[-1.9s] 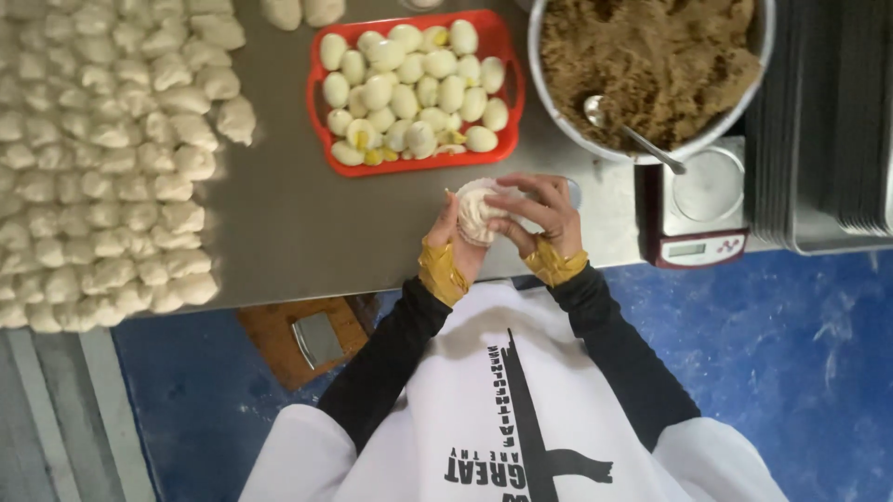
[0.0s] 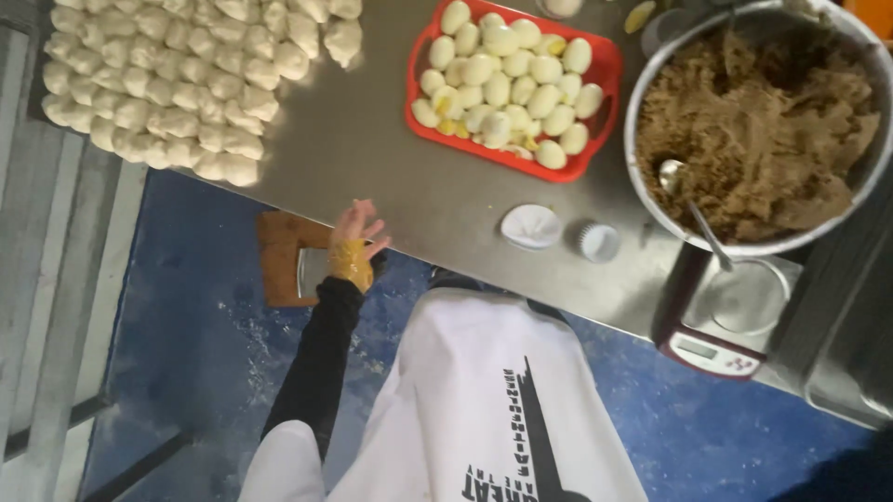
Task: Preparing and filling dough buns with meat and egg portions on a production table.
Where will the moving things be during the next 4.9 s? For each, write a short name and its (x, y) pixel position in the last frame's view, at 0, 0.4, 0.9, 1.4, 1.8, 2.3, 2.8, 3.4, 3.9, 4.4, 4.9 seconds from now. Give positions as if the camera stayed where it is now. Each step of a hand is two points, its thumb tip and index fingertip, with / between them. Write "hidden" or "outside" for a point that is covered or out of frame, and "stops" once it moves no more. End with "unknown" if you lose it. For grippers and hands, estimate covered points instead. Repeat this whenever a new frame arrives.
white dough piece: (240, 170) (240, 170) (233, 168) (332, 190) (440, 216) (514, 248) (526, 259) (519, 272) (525, 260) (529, 273) (544, 278)
left hand: (358, 208)/(366, 205) (242, 175)/(246, 181) (259, 160)/(254, 169) (359, 204)/(366, 191) (464, 225)/(478, 195) (525, 254)/(542, 238) (490, 223)/(544, 231) (496, 250)/(543, 230) (516, 273)/(542, 213) (529, 279)/(546, 260) (519, 281)/(531, 238)
right hand: (838, 299)/(885, 288) (658, 288)/(691, 278) (544, 238)/(566, 211) (410, 231)/(420, 187) (480, 222)/(481, 199) (557, 212)/(568, 184) (570, 190)/(574, 166) (524, 215)/(555, 166) (528, 263)/(541, 250) (559, 229)/(579, 207) (535, 282)/(548, 264)

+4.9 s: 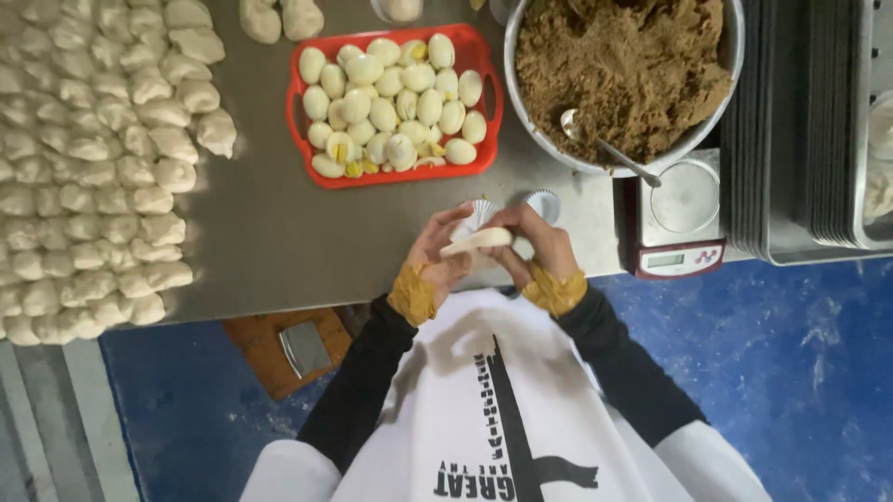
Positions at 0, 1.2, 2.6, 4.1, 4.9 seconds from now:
white dough piece: (477, 241) (472, 236) (455, 237) (507, 161) (485, 180)
metal spoon: (608, 148) (596, 140) (617, 155) (530, 174) (606, 137)
left hand: (472, 256)/(467, 214) (464, 241)/(467, 224) (449, 243)/(450, 223) (491, 160)/(498, 144) (483, 189)/(477, 167)
right hand: (486, 250)/(489, 229) (611, 141)/(604, 128) (634, 166)/(621, 155) (558, 215)/(542, 186) (629, 173)/(618, 149)

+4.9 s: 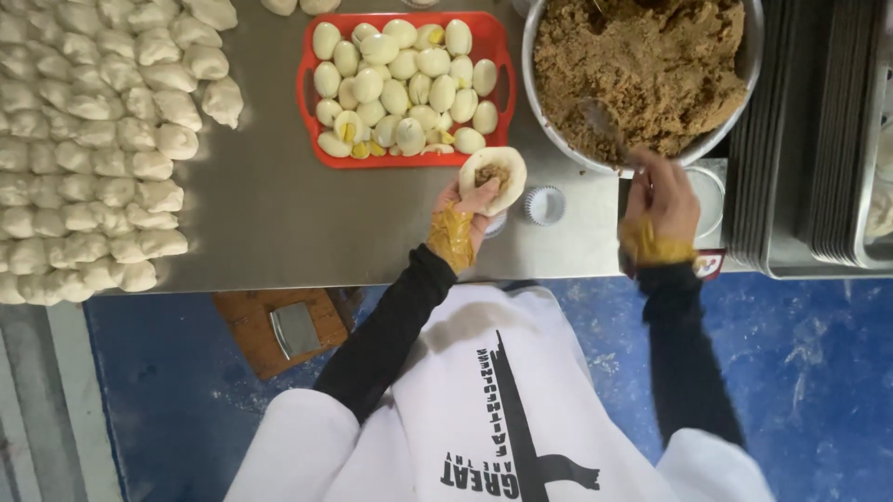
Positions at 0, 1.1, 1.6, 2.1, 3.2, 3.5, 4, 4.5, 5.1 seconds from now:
white dough piece: (493, 179) (457, 206) (468, 210) (466, 203) (464, 213) (463, 212) (481, 192) (485, 185) (463, 219)
metal spoon: (618, 144) (606, 158) (610, 160) (600, 151) (596, 153) (608, 153) (599, 147) (516, 196) (602, 146)
left hand: (490, 188)/(485, 166) (456, 215)/(452, 193) (465, 216)/(462, 194) (466, 217)/(462, 194) (464, 223)/(460, 199) (463, 221)/(459, 198) (465, 192)/(474, 176) (482, 185)/(482, 166) (456, 221)/(457, 196)
right hand: (638, 181)/(629, 156) (605, 198)/(613, 177) (599, 197)/(605, 172) (605, 197)/(610, 167) (616, 158)/(616, 164) (627, 150)/(618, 153) (639, 171)/(620, 155) (562, 233)/(543, 213) (618, 172)/(610, 158)

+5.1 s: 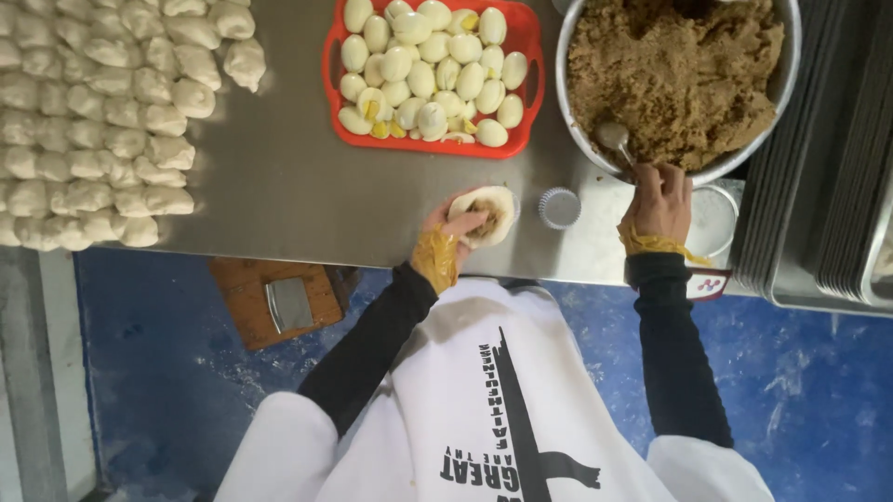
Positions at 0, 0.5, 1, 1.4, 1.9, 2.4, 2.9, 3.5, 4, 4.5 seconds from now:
white dough piece: (483, 216) (438, 242) (420, 237) (423, 235) (435, 215) (433, 230) (422, 231) stops
boiled egg piece with yolk: hidden hidden hidden (492, 119) (443, 198) (434, 225) (422, 225) stops
left hand: (477, 218)/(479, 193) (428, 235)/(435, 216) (410, 230)/(413, 214) (415, 229)/(420, 211) (407, 200)/(429, 190) (417, 223)/(429, 207) (408, 226)/(414, 214) stops
right hand: (643, 185)/(636, 170) (492, 139)/(490, 118) (486, 122)/(491, 111) (484, 119)/(489, 107) (451, 195)/(451, 179) (471, 166)/(468, 152) (478, 152)/(478, 132) (473, 154)/(465, 138) (472, 143)/(467, 133) (480, 146)/(468, 144)

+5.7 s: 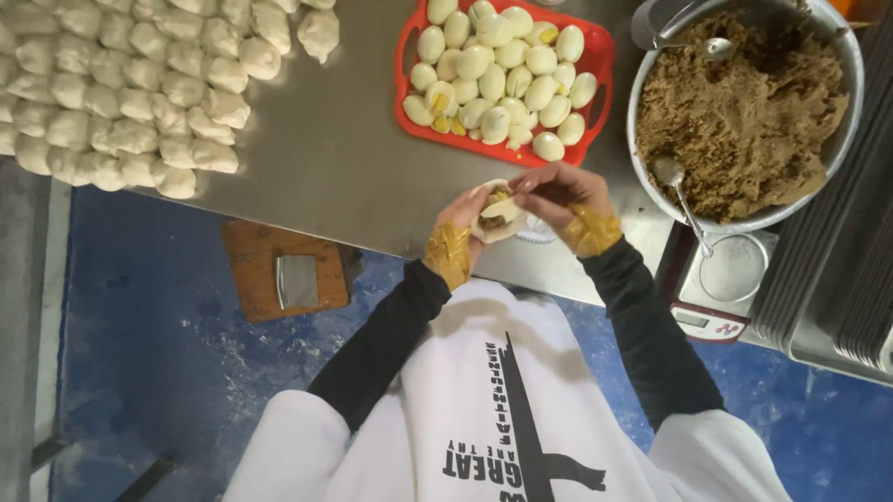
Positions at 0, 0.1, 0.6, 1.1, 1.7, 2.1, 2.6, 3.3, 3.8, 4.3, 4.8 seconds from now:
white dough piece: (497, 211) (503, 204) (500, 212) (507, 229) (521, 234) (517, 236) (522, 230) (518, 211) (517, 219) stops
boiled egg piece with yolk: (498, 197) (504, 191) (500, 203) (512, 220) (523, 230) hidden hidden hidden hidden hidden hidden
left hand: (480, 191)/(497, 184) (481, 183)/(503, 180) (497, 213)/(502, 190) (512, 235)/(511, 207) (525, 242)/(527, 201) (519, 245)/(524, 200) (521, 242)/(537, 197) (524, 220)/(525, 186) (516, 224)/(529, 194) (516, 224)/(532, 194) (511, 204)/(531, 174)
right hand: (522, 198)/(527, 187) (518, 201)/(525, 190) (553, 202)/(555, 183) (538, 240)/(545, 225) (554, 238)/(556, 212) (541, 243)/(542, 221) (533, 237)/(542, 210) (542, 231)/(552, 220) (538, 232)/(548, 209) (531, 233)/(544, 216) (541, 233)/(557, 209)

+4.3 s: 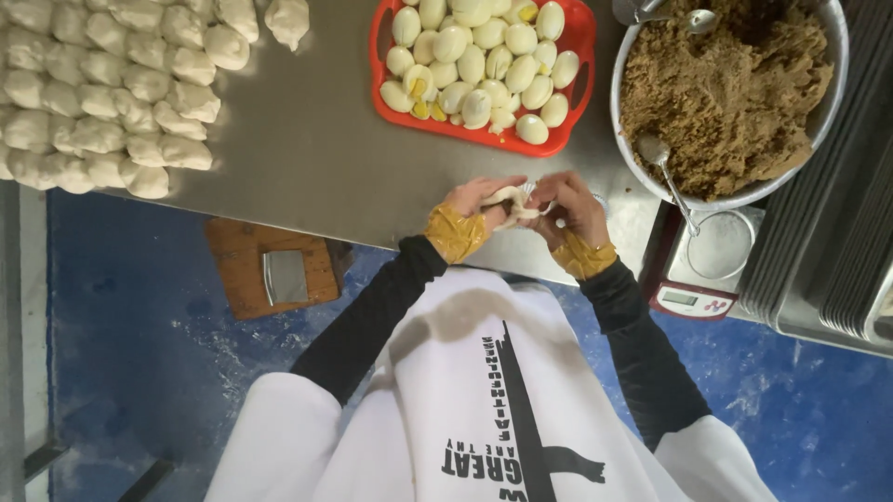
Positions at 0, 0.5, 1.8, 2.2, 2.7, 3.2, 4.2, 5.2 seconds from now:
white dough piece: (511, 205) (510, 204) (509, 212) (510, 199) (515, 210) (522, 210) (514, 236) (544, 209)
left hand: (505, 209)/(520, 177) (499, 189)/(518, 157) (513, 158)/(517, 188) (478, 163)/(522, 176) (495, 147)/(533, 195) (504, 162)/(539, 188) (516, 178)/(544, 219) (449, 202)/(468, 186)
right hand: (521, 218)/(533, 200) (530, 217)/(545, 192) (513, 226)/(521, 209) (533, 215)/(545, 202) (521, 229)/(531, 215) (540, 223)/(555, 209) (526, 221)/(543, 212) (539, 228)/(545, 202)

